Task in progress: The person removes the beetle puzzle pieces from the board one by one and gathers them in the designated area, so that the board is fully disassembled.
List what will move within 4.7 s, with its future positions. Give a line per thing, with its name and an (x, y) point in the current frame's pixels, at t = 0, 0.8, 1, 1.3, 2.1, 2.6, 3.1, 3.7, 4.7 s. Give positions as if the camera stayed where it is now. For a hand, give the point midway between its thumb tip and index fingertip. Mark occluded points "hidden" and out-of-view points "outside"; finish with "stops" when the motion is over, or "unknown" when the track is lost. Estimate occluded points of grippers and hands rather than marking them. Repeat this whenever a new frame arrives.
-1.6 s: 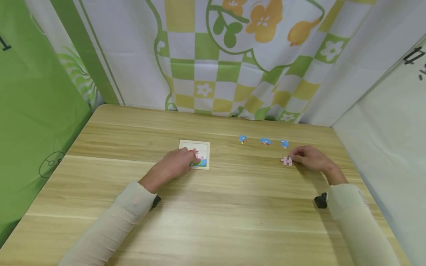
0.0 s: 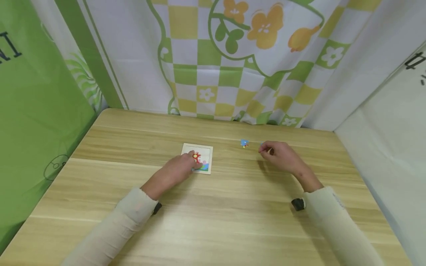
red and yellow puzzle piece: (196, 157) (196, 157) (196, 157) (196, 157) (196, 156) (205, 150) (237, 154) (265, 160) (267, 162)
right hand: (262, 153) (211, 154) (207, 153) (205, 155) (204, 153) (215, 147) (245, 150) (273, 156) (273, 159)

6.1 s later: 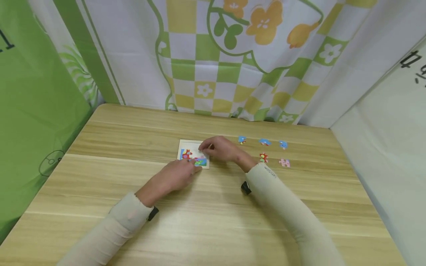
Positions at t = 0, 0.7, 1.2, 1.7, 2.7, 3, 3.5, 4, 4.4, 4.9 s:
blue and red puzzle piece: (185, 153) (185, 153) (185, 153) (185, 152) (213, 147) (230, 149) (241, 154) stops
right hand: (205, 150) (197, 153) (196, 152) (194, 152) (222, 147) (237, 149) (250, 154) (249, 154) (249, 153) (231, 154)

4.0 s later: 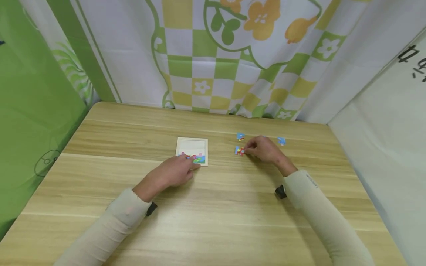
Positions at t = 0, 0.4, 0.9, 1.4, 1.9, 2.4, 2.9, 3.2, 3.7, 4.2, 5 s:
blue, green and pink corner puzzle piece: (201, 159) (201, 159) (201, 159) (201, 159) (201, 159) (201, 158) (200, 158) (211, 156) (248, 165) (282, 171) (287, 175)
right hand: (247, 151) (247, 150) (230, 151) (211, 158) (208, 158) (208, 158) (207, 155) (218, 153) (254, 162) (287, 167) (291, 172)

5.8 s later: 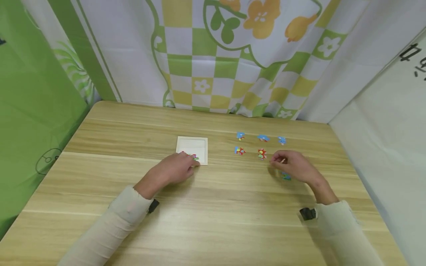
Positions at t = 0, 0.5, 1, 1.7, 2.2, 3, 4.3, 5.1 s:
green multicolored edge puzzle piece: (194, 157) (194, 157) (194, 157) (194, 157) (191, 158) (191, 157) (234, 165) (260, 173)
left hand: (197, 167) (196, 166) (191, 160) (183, 158) stops
right hand: (273, 163) (232, 160) (208, 158) (199, 159) (198, 159) (198, 158) (242, 162) (268, 170)

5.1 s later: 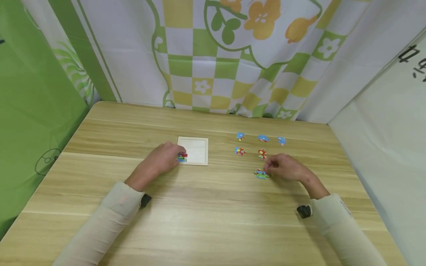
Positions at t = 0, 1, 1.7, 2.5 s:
right hand: (268, 170) (245, 164) (200, 156) (190, 159)

